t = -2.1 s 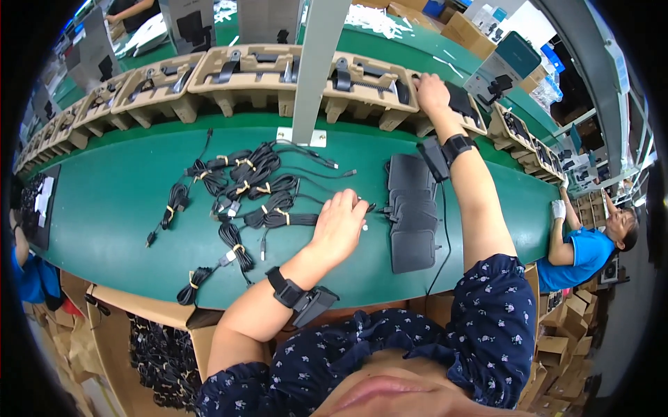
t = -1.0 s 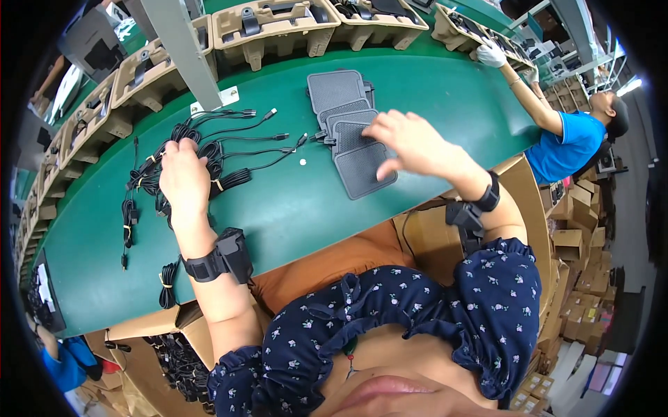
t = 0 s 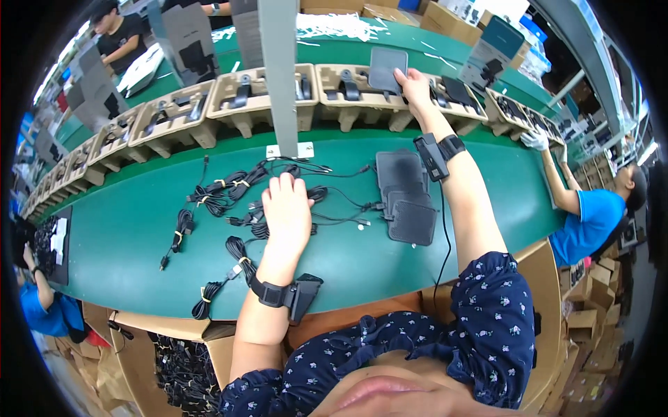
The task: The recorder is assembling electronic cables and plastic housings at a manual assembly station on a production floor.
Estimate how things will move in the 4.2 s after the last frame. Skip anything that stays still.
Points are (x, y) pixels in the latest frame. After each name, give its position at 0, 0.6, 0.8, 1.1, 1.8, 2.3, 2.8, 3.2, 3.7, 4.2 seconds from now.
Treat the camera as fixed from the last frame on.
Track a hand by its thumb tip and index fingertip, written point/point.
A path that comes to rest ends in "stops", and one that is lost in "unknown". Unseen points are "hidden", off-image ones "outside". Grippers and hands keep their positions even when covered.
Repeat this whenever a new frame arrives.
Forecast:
bundled black USB cable: (311, 195) (319, 177) (318, 176) (330, 174) (335, 151) (343, 155) (321, 192) (357, 163) (359, 90) (363, 75)
bundled black USB cable: (263, 228) (263, 228) (263, 228) (263, 228) (263, 228) (263, 228) (263, 228) (263, 228) (280, 212) (276, 212)
left hand: (311, 204)/(301, 187) (315, 192)/(310, 180) (323, 188)/(318, 176) (327, 192)/(316, 176) (349, 204)/(315, 159) (340, 193)/(341, 198) (321, 191)/(320, 182) (310, 213)/(299, 187) (291, 232)/(277, 197) (286, 229)/(274, 198)
right hand: (393, 69)/(394, 71) (334, 128)/(337, 123) (319, 176)/(313, 173) (338, 168)/(331, 167) (329, 162)/(319, 144) (333, 165)/(330, 157) (327, 205)/(315, 184) (354, 177)/(354, 156) (355, 106)/(360, 95) (364, 77)/(370, 77)

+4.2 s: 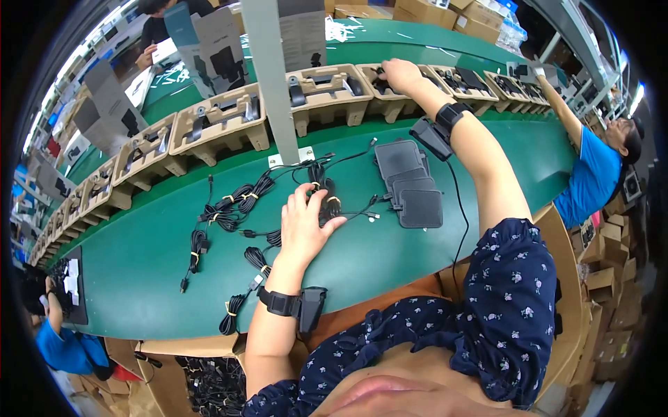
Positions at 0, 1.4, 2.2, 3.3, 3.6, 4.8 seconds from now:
dark gray square plastic pad: (421, 207) (421, 207) (421, 207) (421, 207) (421, 207) (375, 216)
bundled black USB cable: (330, 205) (314, 213) (295, 214) stops
left hand: (341, 221)/(326, 193) (330, 228)/(315, 198) (315, 236)/(298, 204) (302, 236)/(290, 204) (298, 234)/(289, 203) (287, 227)/(273, 208)
right hand: (384, 75)/(388, 74) (382, 73)/(385, 68) (382, 75)/(390, 74) (393, 68)/(394, 69) (398, 74)/(400, 75) (385, 222)/(377, 185)

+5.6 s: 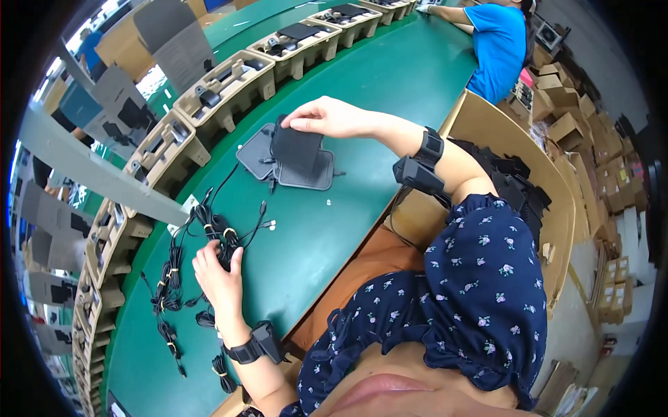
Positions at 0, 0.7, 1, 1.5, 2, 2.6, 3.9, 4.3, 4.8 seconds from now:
dark gray square plastic pad: (295, 144) (299, 78) (253, 33) (277, 9) (265, 35) stops
bundled black USB cable: (207, 221) (207, 221) (207, 221) (207, 221) (207, 221) (201, 231) (219, 271) (222, 250) (227, 184)
bundled black USB cable: (172, 278) (172, 278) (172, 278) (172, 278) (172, 278) (172, 278) (172, 278) (172, 278) (166, 318)
bundled black USB cable: (224, 254) (227, 258) (231, 269) (234, 262) (225, 279) (205, 339) stops
left hand: (240, 252)/(218, 243) (237, 256)/(223, 249) (243, 262)/(230, 257) (252, 249)/(239, 244) (249, 254)/(232, 254) (202, 255)/(165, 260) (222, 260)/(220, 253) (188, 273)/(181, 273) (181, 305)/(159, 305)
right hand: (297, 129)/(287, 128) (308, 75)/(314, 66) (259, 26)/(271, 11) outside (211, 200)/(201, 200) (212, 229)/(193, 224) (232, 263)/(208, 268) (237, 248)/(218, 240) (243, 190)/(234, 174)

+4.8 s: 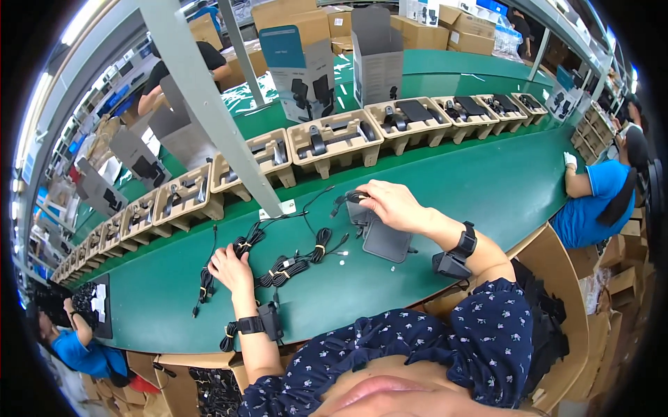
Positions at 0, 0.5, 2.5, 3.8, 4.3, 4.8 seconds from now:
dark gray square plastic pad: (387, 239) (387, 239) (387, 239) (387, 239) (346, 258) (370, 108)
bundled black USB cable: (356, 196) (379, 152) (380, 108) hidden hidden hidden
bundled black USB cable: (221, 257) hidden (307, 259) (298, 255) stops
left hand: (245, 256)/(229, 244) (246, 266)/(237, 268) (310, 259)/(300, 253) (302, 255)/(293, 248) (303, 257)/(293, 249) (300, 261)/(290, 253)
right hand: (364, 205)/(362, 193) (384, 159)/(383, 146) (381, 109)/(383, 108) (375, 116)/(382, 107) (359, 265)/(361, 235) (378, 94)/(385, 94)

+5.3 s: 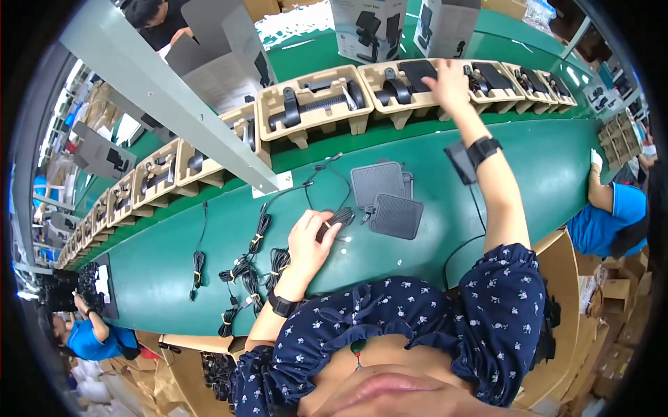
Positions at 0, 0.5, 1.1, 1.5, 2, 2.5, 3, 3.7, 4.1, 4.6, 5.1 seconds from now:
dark gray square plastic pad: (397, 216) (397, 216) (397, 216) (397, 216) (397, 216) (397, 216) (397, 216) (359, 227) (314, 254) (285, 220) (361, 65)
bundled black USB cable: (335, 222) (309, 219) (296, 161) (303, 218) (398, 77) hidden hidden hidden hidden hidden hidden
bundled black USB cable: (278, 268) (278, 268) (278, 268) (278, 268) (278, 268) (270, 266) (262, 264) (268, 260) (243, 269) (243, 269) (254, 263)
left hand: (340, 226)/(332, 217) (319, 225)/(297, 210) (329, 229)/(337, 229) (296, 225)/(298, 209) (265, 258)/(257, 244) (262, 268)/(256, 257) (254, 262)/(251, 253) (279, 267)/(262, 248) (307, 258)/(290, 229) (279, 215)/(298, 224) (272, 268)/(258, 246)
right hand: (425, 75)/(436, 67) (321, 232)/(308, 207) (301, 177)/(301, 179) (321, 223)/(304, 197) (401, 77)/(408, 77) (371, 76)/(382, 77) (384, 65)/(391, 67) (375, 241)/(367, 201) (333, 243)/(321, 229) (301, 236)/(281, 193) (369, 58)/(382, 41)

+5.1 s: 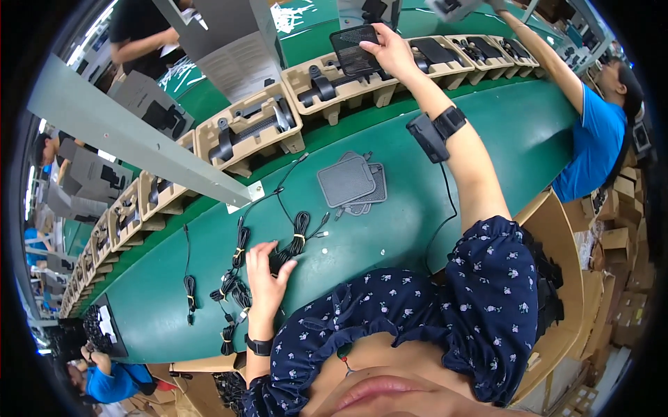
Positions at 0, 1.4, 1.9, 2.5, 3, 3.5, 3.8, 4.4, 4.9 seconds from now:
bundled black USB cable: (277, 261) (193, 236) (260, 261) (266, 246) (321, 66) (310, 68) hidden hidden hidden
left hand: (294, 263)/(277, 243) (258, 263)/(212, 232) (273, 244)/(277, 237) (281, 231)/(287, 231) (258, 272)/(246, 257) (258, 275)/(250, 263) (257, 274)/(250, 264) (260, 268)/(254, 261) (257, 272)/(239, 262)
right hand: (362, 43)/(372, 27) (225, 231)/(216, 228) (274, 259)/(266, 245) (279, 249)/(272, 233) (324, 68)/(330, 61) (321, 65)/(323, 63) (328, 63)/(332, 62) (333, 64)/(337, 56) (321, 163)/(307, 138)

